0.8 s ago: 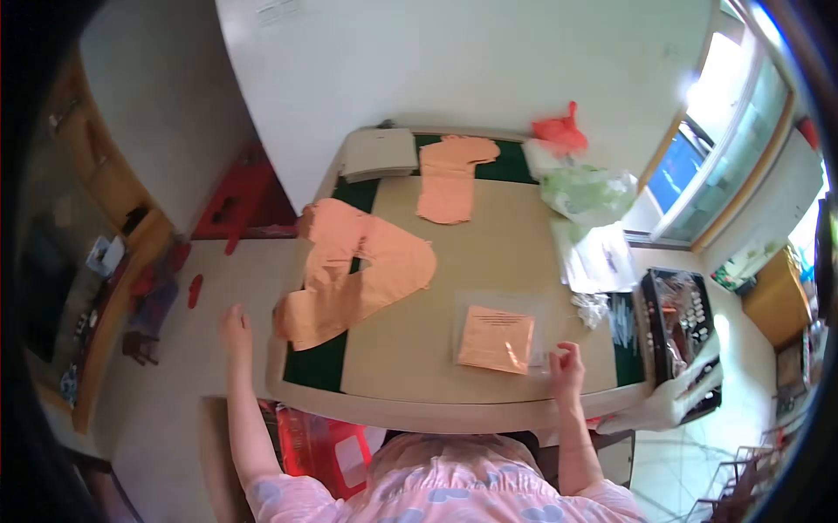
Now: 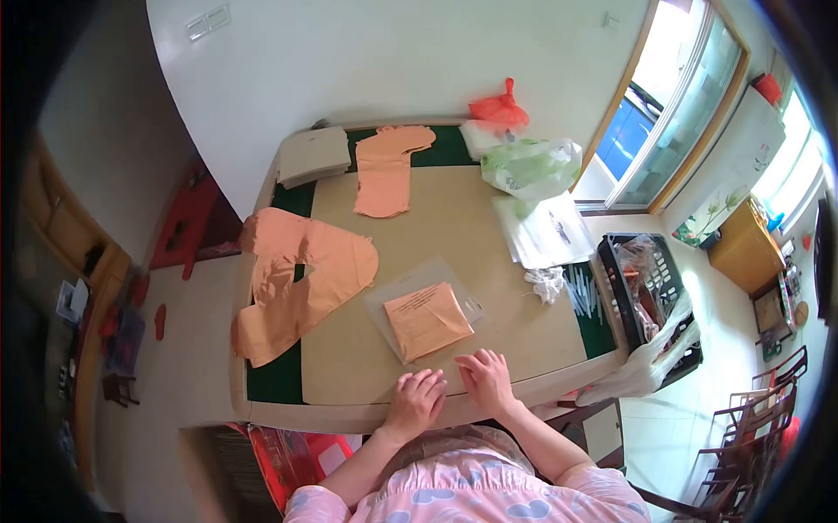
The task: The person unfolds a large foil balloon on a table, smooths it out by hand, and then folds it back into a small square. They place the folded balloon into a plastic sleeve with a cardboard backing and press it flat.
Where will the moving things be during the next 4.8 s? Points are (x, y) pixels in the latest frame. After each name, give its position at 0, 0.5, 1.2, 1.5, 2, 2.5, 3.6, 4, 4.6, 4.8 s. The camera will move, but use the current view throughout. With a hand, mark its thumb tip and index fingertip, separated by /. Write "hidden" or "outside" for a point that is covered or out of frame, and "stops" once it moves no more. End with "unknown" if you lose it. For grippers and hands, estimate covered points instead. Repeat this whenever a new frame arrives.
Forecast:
left hand: (442, 398)/(444, 384) (454, 384)/(452, 367) (441, 392)/(442, 373) (441, 393)/(441, 376) (437, 403)/(435, 388) (436, 403)/(433, 392) (408, 381)/(402, 362) (405, 367)/(401, 365) stops
right hand: (464, 368)/(460, 359) (459, 359)/(452, 349) (454, 374)/(447, 360) (443, 366)/(435, 353) (425, 382)/(407, 371) (423, 381)/(405, 368) (466, 363)/(467, 357) (466, 361)/(469, 357) (467, 350)/(465, 347) (469, 350)/(463, 345)

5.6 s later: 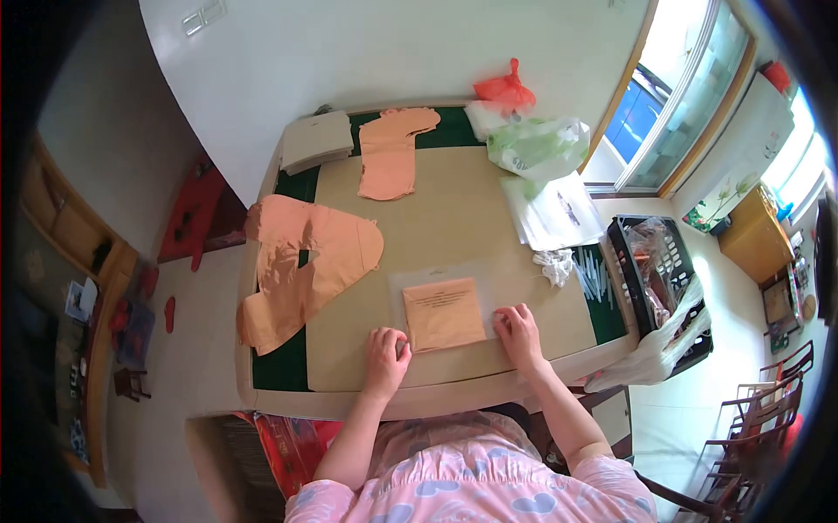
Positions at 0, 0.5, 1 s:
clear plastic sleeve with folded orange foil balloon: (443, 312) (433, 307) (434, 329)
left hand: (406, 346)/(401, 340) (375, 312)/(375, 310) (384, 320)/(381, 337)
right hand: (498, 325)/(500, 315) (484, 299)/(486, 297) (486, 303)/(486, 315)

